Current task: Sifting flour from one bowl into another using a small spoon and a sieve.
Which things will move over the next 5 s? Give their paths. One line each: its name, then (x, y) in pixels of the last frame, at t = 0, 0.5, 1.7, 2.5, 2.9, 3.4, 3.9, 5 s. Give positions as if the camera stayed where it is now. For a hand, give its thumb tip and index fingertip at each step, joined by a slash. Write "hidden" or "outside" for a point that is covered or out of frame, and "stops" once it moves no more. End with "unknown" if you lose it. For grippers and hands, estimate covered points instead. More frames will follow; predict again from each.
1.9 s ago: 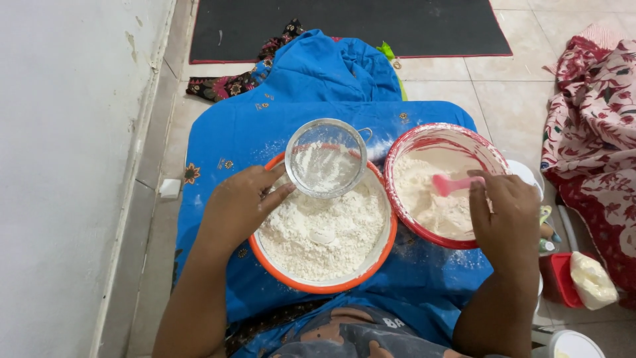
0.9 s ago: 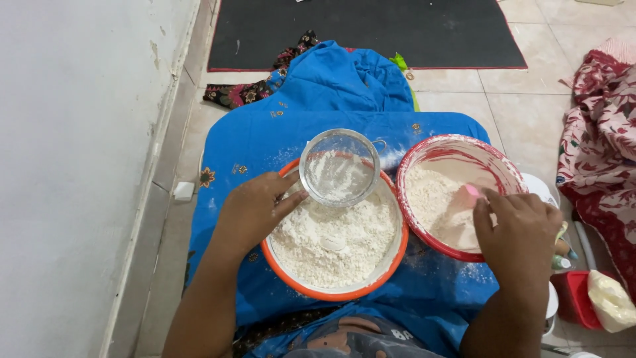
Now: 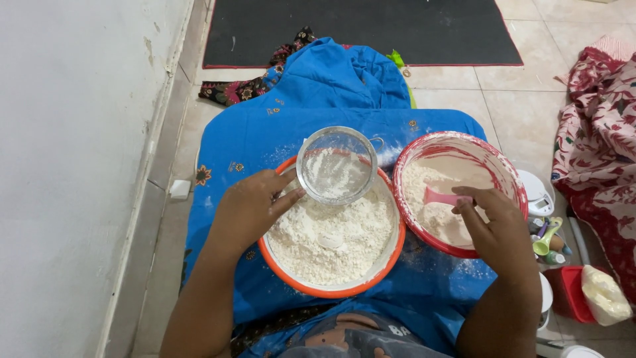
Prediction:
round metal mesh sieve: (337, 165) (337, 167) (338, 169) (342, 177) stops
small pink plastic spoon: (439, 197) (440, 195) (473, 178) (359, 176) (358, 181) (360, 184) (353, 180) (350, 183)
right hand: (461, 200)/(456, 191) (477, 197)/(466, 186) (519, 185)/(508, 175) (382, 192)/(378, 181) (382, 196)/(379, 186) (390, 200)/(386, 188) (375, 199)/(374, 192) (376, 198)/(375, 193)

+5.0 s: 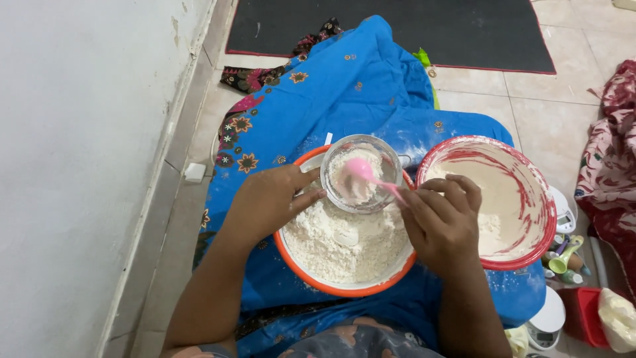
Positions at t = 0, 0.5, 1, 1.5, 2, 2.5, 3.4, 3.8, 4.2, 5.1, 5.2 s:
small pink plastic spoon: (374, 179) (369, 190) (368, 188) (360, 179) (358, 183) (360, 183) (372, 196) (371, 188) (376, 176) (386, 182) (366, 202)
right hand: (399, 196)/(399, 191) (393, 200)/(391, 192) (391, 202)/(393, 195) (386, 201)/(386, 191) (388, 205)/(382, 192) (390, 205)/(383, 190) (401, 208)/(399, 199) (394, 204)/(395, 196) (399, 200)/(396, 187) (416, 199)/(414, 191) (390, 214)/(387, 205)

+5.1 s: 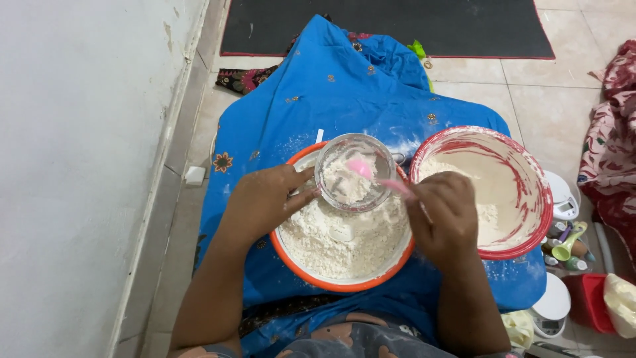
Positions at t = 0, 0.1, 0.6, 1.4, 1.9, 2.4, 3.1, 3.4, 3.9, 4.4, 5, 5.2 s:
small pink plastic spoon: (378, 179) (358, 200) (375, 168) (369, 190) (357, 183) (362, 195) (382, 202) (370, 197) (360, 192) (364, 194) (365, 192) (361, 188)
right hand: (409, 194)/(406, 186) (383, 210)/(379, 202) (397, 188)/(395, 179) (394, 197)/(395, 191) (383, 204)/(374, 191) (380, 212)/(373, 197) (391, 219)/(393, 203) (382, 210)/(382, 197) (382, 206)/(374, 195) (383, 205)/(377, 195) (383, 206)/(377, 196) (383, 202)/(375, 190)

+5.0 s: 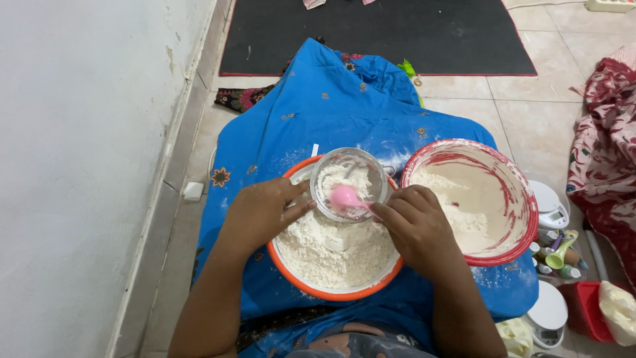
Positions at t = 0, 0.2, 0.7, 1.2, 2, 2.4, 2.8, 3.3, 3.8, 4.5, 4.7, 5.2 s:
small pink plastic spoon: (358, 202) (354, 198) (350, 193) (342, 194) (359, 203) (379, 176) (355, 196) (351, 199) (361, 181) (367, 178) (354, 196) (362, 191)
right hand: (374, 214)/(369, 205) (375, 211)/(366, 200) (376, 212)/(367, 196) (369, 217)/(358, 201) (377, 214)/(376, 204) (393, 198)/(394, 185) (377, 210)/(376, 199) (375, 213)/(371, 200) (379, 205)/(378, 192) (385, 202)/(382, 189) (378, 209)/(376, 199) (379, 207)/(378, 198)

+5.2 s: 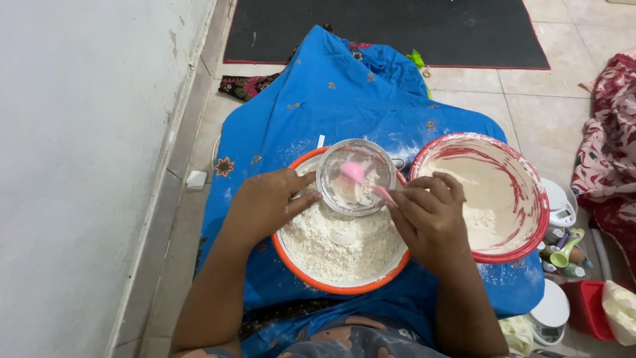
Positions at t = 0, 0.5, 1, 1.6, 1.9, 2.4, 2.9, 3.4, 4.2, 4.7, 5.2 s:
small pink plastic spoon: (370, 184) (362, 201) (362, 193) (367, 203) (376, 200) (376, 199) (362, 196) (376, 206) (377, 201) (365, 199) (360, 197)
right hand: (386, 201)/(386, 192) (388, 211)/(386, 204) (384, 207)/(384, 200) (390, 205)/(390, 199) (404, 204)/(398, 196) (400, 208)/(396, 198) (378, 213)/(378, 201) (387, 219)/(387, 207) (384, 212)/(388, 203) (382, 213)/(381, 203) (380, 214)/(372, 199)

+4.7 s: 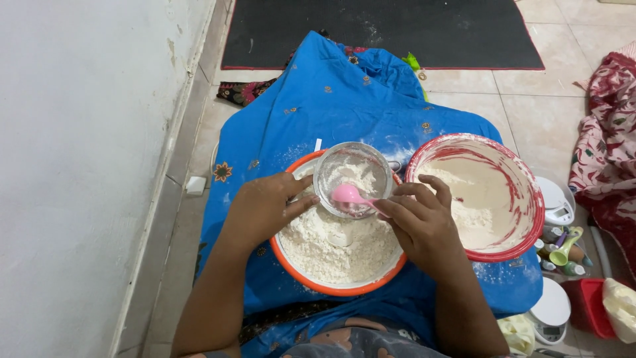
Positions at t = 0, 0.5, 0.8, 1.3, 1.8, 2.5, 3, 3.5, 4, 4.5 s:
small pink plastic spoon: (361, 200) (356, 198) (361, 201) (378, 175) (361, 196) (376, 174) (363, 187) (359, 194) (363, 188) (362, 188)
right hand: (378, 214)/(376, 204) (376, 214)/(368, 200) (376, 215)/(374, 200) (392, 198)/(390, 181) (381, 212)/(379, 199) (390, 198)/(391, 184) (379, 203)/(379, 194) stops

